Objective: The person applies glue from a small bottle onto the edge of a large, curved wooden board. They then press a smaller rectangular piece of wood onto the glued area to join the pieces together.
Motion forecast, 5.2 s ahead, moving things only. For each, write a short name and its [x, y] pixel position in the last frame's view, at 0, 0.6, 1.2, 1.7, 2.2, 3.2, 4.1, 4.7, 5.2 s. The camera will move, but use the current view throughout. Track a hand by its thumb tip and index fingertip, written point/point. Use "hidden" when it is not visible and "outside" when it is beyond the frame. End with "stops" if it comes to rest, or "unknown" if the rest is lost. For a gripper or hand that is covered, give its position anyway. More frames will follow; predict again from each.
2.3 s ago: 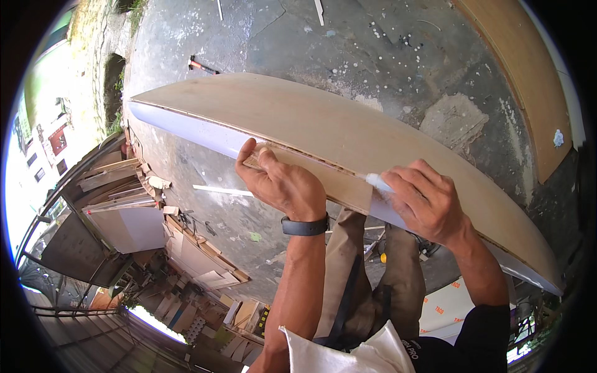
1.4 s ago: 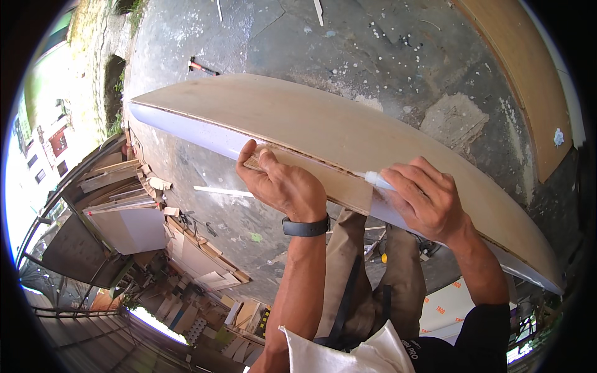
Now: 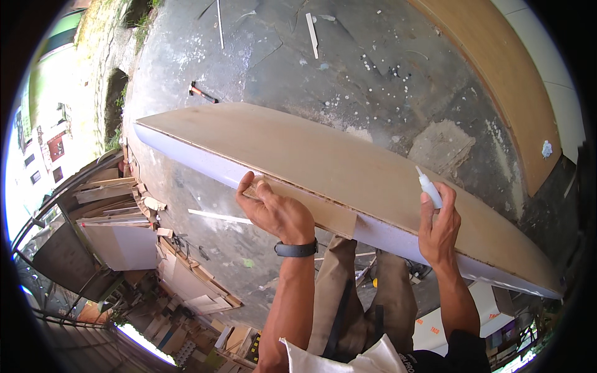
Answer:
small white glue bottle: [430, 189] [427, 185] [432, 191] [431, 193] [429, 188] [440, 193] [454, 196] [460, 193] [460, 198]
small rectangular plywood piece: [315, 208] [315, 207] [312, 204] [315, 205] [315, 204] [313, 208] [212, 197] [201, 160] [202, 158]
left hand: [257, 185]/[250, 174] [255, 181]/[252, 173] [255, 181]/[252, 174] [257, 180]/[253, 174] [257, 180]/[253, 173] [267, 183]/[253, 175] [180, 181]/[173, 171] [170, 144]/[165, 137] [171, 144]/[164, 137]
right hand: [425, 198]/[434, 185] [423, 193]/[433, 180] [422, 197]/[438, 187] [423, 196]/[437, 186] [422, 195]/[435, 184] [431, 198]/[445, 189] [446, 200]/[460, 192] [453, 197]/[465, 188] [451, 202]/[468, 192]

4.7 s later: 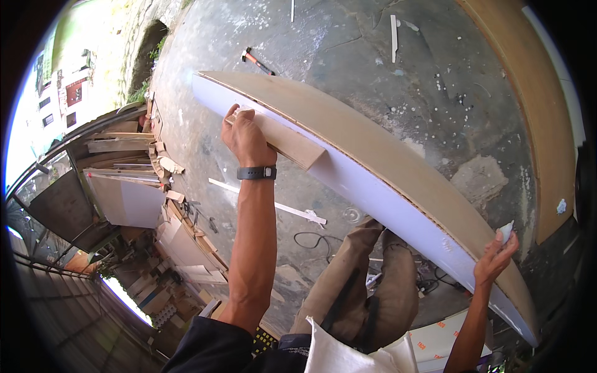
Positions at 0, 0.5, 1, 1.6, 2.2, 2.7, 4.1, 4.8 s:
small white glue bottle: [505, 232] [507, 237] [451, 309] [419, 284] [342, 181] [321, 167] [383, 251] [388, 239]
small rectangular plywood piece: [284, 140] [279, 136] [227, 95] [254, 77] [284, 128] [285, 138] [274, 130] [261, 112]
left hand: [250, 111]/[239, 101] [246, 111]/[236, 100] [205, 83]/[209, 80] [234, 62]/[231, 57] [250, 105]/[234, 92] [250, 106]/[239, 98] [239, 104]/[229, 92] [235, 85]/[233, 79]
right hand: [500, 234]/[508, 229] [501, 239]/[513, 234] [446, 310]/[452, 307] [413, 282]/[422, 283] [331, 182]/[342, 170] [308, 161]/[321, 152] [374, 246]/[382, 243] [383, 235]/[388, 234]

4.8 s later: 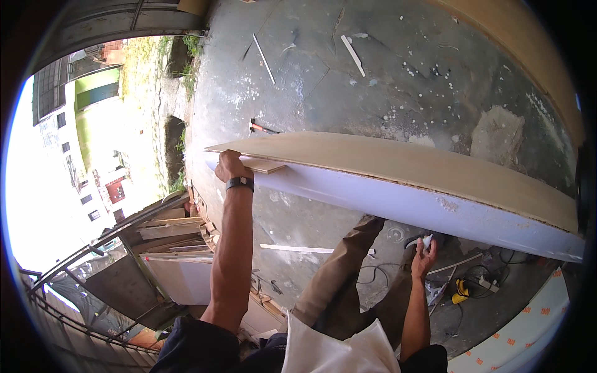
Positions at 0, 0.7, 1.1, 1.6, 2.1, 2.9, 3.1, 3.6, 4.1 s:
small white glue bottle: [427, 242] [431, 244] [421, 239] [425, 240] [422, 239] [422, 238] [422, 239] [427, 237] [436, 203]
small rectangular plywood piece: [260, 165] [261, 180] [272, 179] [271, 182] [269, 178] [270, 177] [269, 177] [247, 165] [218, 149]
left hand: [232, 151]/[230, 147] [231, 171]/[223, 169] [239, 170]/[233, 184] [256, 175]/[255, 178] [256, 172]/[257, 172] [257, 166]/[264, 175] [256, 168]/[264, 175] [252, 174]/[242, 162] [215, 147]/[221, 149]
right hand: [419, 239]/[426, 237] [423, 242]/[429, 239] [413, 239]/[417, 236] [417, 239]/[421, 237] [415, 237]/[419, 236] [414, 232]/[423, 228] [415, 236]/[423, 232] [420, 234]/[425, 231] [434, 205]/[438, 200]

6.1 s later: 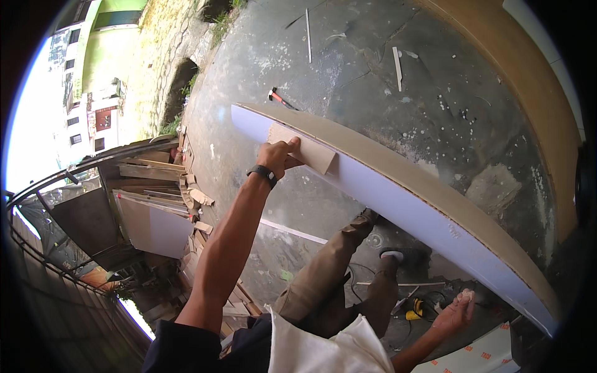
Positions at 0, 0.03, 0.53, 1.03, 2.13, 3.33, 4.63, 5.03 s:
small rectangular plywood piece: [302, 149] [304, 150] [318, 155] [319, 150] stops
left hand: [296, 137]/[295, 143] [298, 138]/[296, 143] [313, 147]/[300, 153] stops
right hand: [466, 297]/[465, 292] [466, 292]/[464, 288] [326, 137]/[326, 130] [295, 127]/[293, 124] [333, 144]/[323, 138] [318, 141]/[315, 136] [287, 121]/[280, 121] [302, 129]/[287, 126]

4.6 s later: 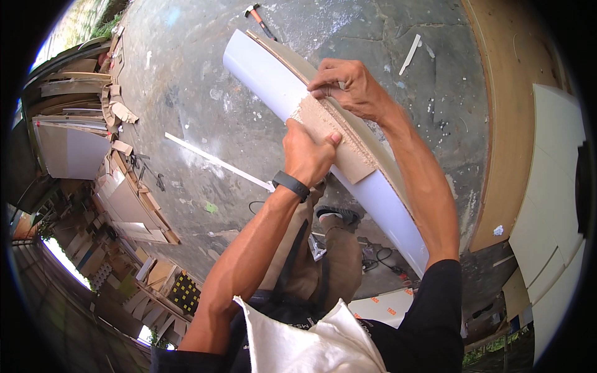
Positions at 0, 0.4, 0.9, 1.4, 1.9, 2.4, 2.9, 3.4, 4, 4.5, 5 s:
small rectangular plywood piece: [336, 138] [336, 137] [335, 138] [334, 140] [334, 140] [329, 141] [326, 141] [324, 142] [323, 143] [325, 145] [325, 148]
left hand: [336, 133]/[305, 126] [335, 135]/[305, 122] [335, 133]/[306, 126] [335, 135]/[306, 120] [333, 135]/[306, 117] [328, 134]/[303, 118] [325, 133]/[301, 118] [323, 134]/[299, 120] [324, 133]/[304, 119] [329, 136]/[304, 121] [327, 142]/[301, 120]
right hand: [319, 93]/[311, 89] [336, 113]/[320, 102] [325, 98]/[302, 92] [332, 108]/[320, 98] [335, 113]/[330, 105] [340, 123]/[338, 116] [376, 168]/[374, 162] [406, 170]/[406, 167] [347, 165]/[333, 170] [349, 167]/[334, 174] [350, 170]/[337, 176]

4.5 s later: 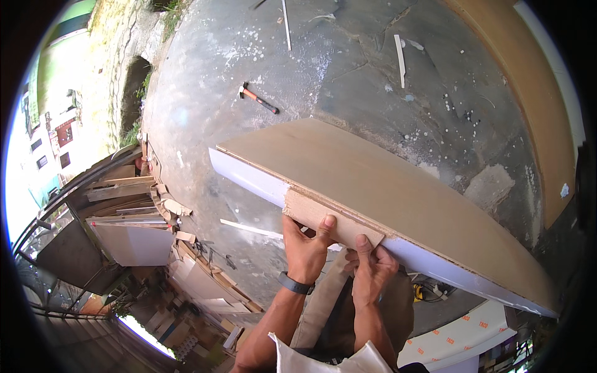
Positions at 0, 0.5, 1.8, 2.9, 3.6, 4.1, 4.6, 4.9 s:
small white glue bottle: hidden hidden hidden hidden [417, 222] [416, 283] [481, 261] [406, 173]
small rectangular plywood piece: [333, 220] [336, 222] [333, 218] [285, 173] [257, 152] [311, 192] [339, 203] [340, 201]
left hand: [331, 213]/[308, 202] [334, 217]/[306, 201] [335, 214]/[313, 200] [287, 191]/[278, 164] [263, 144]/[266, 142] [306, 186]/[303, 185] [337, 199]/[316, 189] [341, 199]/[312, 200]
right hand: [363, 235]/[355, 242] [365, 237]/[359, 243] [359, 233]/[354, 243] [394, 252]/[397, 252] [421, 223]/[426, 224] [422, 281]/[420, 279] [482, 275]/[478, 245] [420, 174]/[404, 163]

